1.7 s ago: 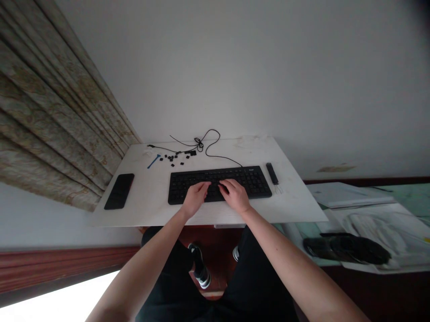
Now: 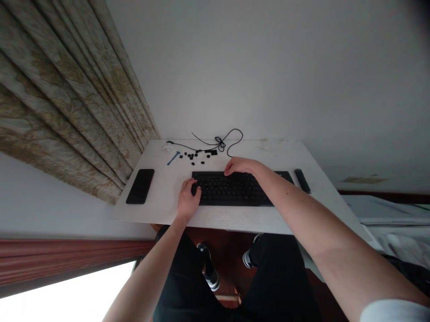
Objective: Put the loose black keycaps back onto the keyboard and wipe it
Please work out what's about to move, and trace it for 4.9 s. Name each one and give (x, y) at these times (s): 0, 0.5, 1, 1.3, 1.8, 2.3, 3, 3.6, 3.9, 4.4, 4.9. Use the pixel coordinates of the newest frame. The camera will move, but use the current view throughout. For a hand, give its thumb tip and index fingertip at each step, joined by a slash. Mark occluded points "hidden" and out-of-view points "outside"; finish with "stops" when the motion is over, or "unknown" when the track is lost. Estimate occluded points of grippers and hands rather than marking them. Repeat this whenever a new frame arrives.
small black keycap: (193, 164) (193, 164) (193, 164) (193, 164) (193, 164) (193, 164) (193, 164) (194, 160) (216, 171) (234, 187) (243, 184)
left hand: (198, 188)/(198, 182) (197, 187)/(198, 182) (196, 188)/(197, 182) (196, 188)/(197, 182) (197, 188)/(198, 182) (197, 189)/(198, 182) (189, 172)/(193, 166) (198, 162)/(199, 160) (216, 174)/(215, 169) (236, 189)/(234, 185) (203, 186)/(206, 183)
right hand: (225, 176)/(225, 175) (225, 176)/(225, 175) (225, 176)/(225, 175) (225, 176)/(225, 175) (224, 177)/(223, 174) (225, 172)/(224, 173) (239, 187)/(238, 188) (241, 187)/(239, 188) (242, 188)/(240, 189) (239, 193)/(234, 187) (247, 186)/(242, 183)

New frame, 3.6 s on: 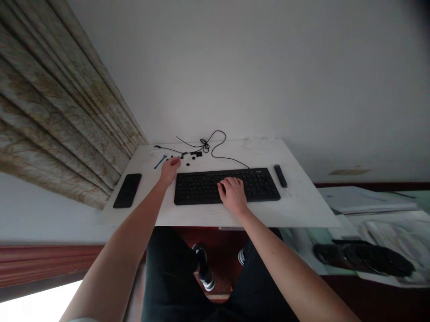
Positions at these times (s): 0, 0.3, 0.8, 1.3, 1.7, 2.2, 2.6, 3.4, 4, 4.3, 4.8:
small black keycap: (179, 163) (198, 172) (214, 186) (223, 182) (211, 177) (203, 174) (203, 175) (203, 174) (204, 173) hidden hidden
left hand: (181, 164)/(181, 162) (194, 175)/(195, 170) (214, 187)/(213, 184) (184, 187)/(187, 184) (180, 186)/(181, 180) (179, 186)/(181, 181) (180, 186)/(181, 181) (181, 186)/(181, 181) (180, 186)/(181, 182) (180, 186)/(181, 182) (181, 169)/(184, 166)
right hand: (220, 185)/(219, 187) (220, 186)/(219, 188) (216, 191)/(213, 185) (224, 184)/(220, 181) (211, 176)/(210, 177) (202, 176)/(203, 176) (203, 176)/(204, 176) (203, 177)/(202, 175) (203, 171)/(203, 172) (219, 173)/(219, 176) (221, 184)/(221, 186)

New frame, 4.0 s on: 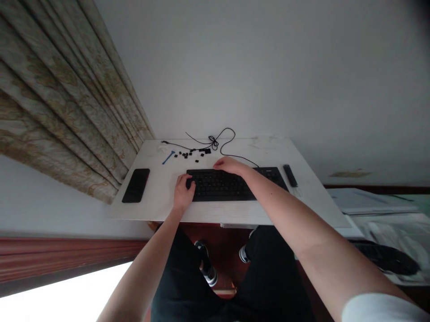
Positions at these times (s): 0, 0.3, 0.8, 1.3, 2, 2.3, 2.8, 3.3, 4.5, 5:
small black keycap: (197, 161) (197, 161) (197, 161) (199, 159) (218, 177) (228, 185) (235, 180) (216, 175) (202, 171) (202, 171)
left hand: (192, 182)/(193, 178) (192, 182)/(193, 178) (192, 165)/(195, 162) (200, 160)/(203, 159) (218, 178)/(218, 173) (229, 185)/(229, 184) (207, 187)/(209, 182) (199, 183)/(197, 177) stops
right hand: (215, 168)/(214, 169) (232, 170)/(231, 173) (234, 182)/(233, 184) (235, 182)/(234, 184) (235, 182)/(234, 182) (229, 188)/(229, 184) (235, 184)/(232, 182) (216, 176)/(214, 177) (201, 174)/(203, 174) (202, 174)/(201, 171)

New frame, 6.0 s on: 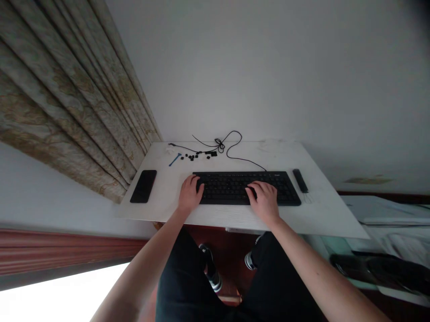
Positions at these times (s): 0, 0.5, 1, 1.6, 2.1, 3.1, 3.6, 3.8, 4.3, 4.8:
small black keycap: (208, 157) (210, 158) (211, 158) (234, 181) (242, 190) (251, 187) (226, 179) (214, 178) stops
left hand: (201, 185)/(200, 179) (208, 162)/(214, 158) (212, 160)/(215, 156) (233, 182)/(232, 176) (243, 190)/(242, 188) (208, 189)/(211, 185) (198, 187)/(197, 181) stops
right hand: (247, 190)/(247, 189) (246, 189)/(247, 188) (247, 189)/(246, 188) (248, 190)/(247, 189) (247, 196)/(243, 188) (254, 190)/(251, 188) (226, 179)/(226, 181) (213, 179)/(213, 181) (210, 181)/(211, 180) (211, 182)/(212, 178)

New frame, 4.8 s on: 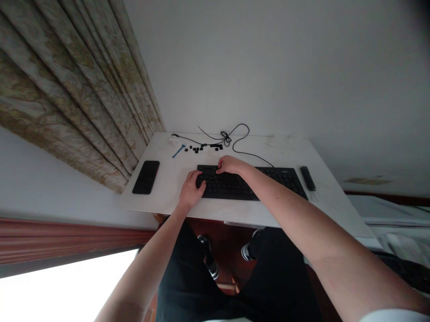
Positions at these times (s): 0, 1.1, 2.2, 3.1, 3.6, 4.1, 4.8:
small black keycap: (197, 151) (198, 152) (234, 171) (265, 175) (262, 179) (243, 172) (222, 182)
left hand: (203, 182)/(203, 174) (200, 157)/(202, 152) (233, 173)/(230, 169) (218, 195)/(223, 189) (215, 194)/(210, 182) (210, 187)/(207, 177) (218, 192)/(218, 182)
right hand: (217, 175)/(218, 171) (256, 181)/(257, 183) (257, 182)/(258, 183) (268, 181)/(263, 174) (265, 180)/(260, 178) (242, 174)/(240, 173) (222, 184)/(221, 184)

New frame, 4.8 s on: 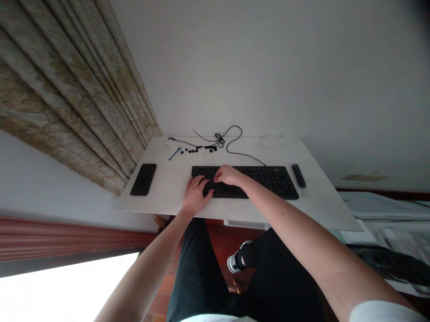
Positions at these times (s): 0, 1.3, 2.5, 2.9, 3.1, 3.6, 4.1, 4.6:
wide black keycap: hidden hidden hidden hidden hidden (207, 148) (224, 167) (215, 187)
left hand: (211, 191)/(210, 181) (206, 186)/(205, 178) (216, 153)/(216, 153) (213, 155)/(216, 155) (213, 155)/(214, 155) (207, 152)/(208, 151) (226, 172)/(225, 164) (218, 189)/(217, 180)
right hand: (214, 183)/(214, 183) (257, 180)/(259, 183) (256, 179)/(257, 181) (256, 179)/(257, 181) (256, 179)/(256, 181) (256, 179)/(257, 182) (256, 179)/(257, 181) (255, 183)/(253, 184)

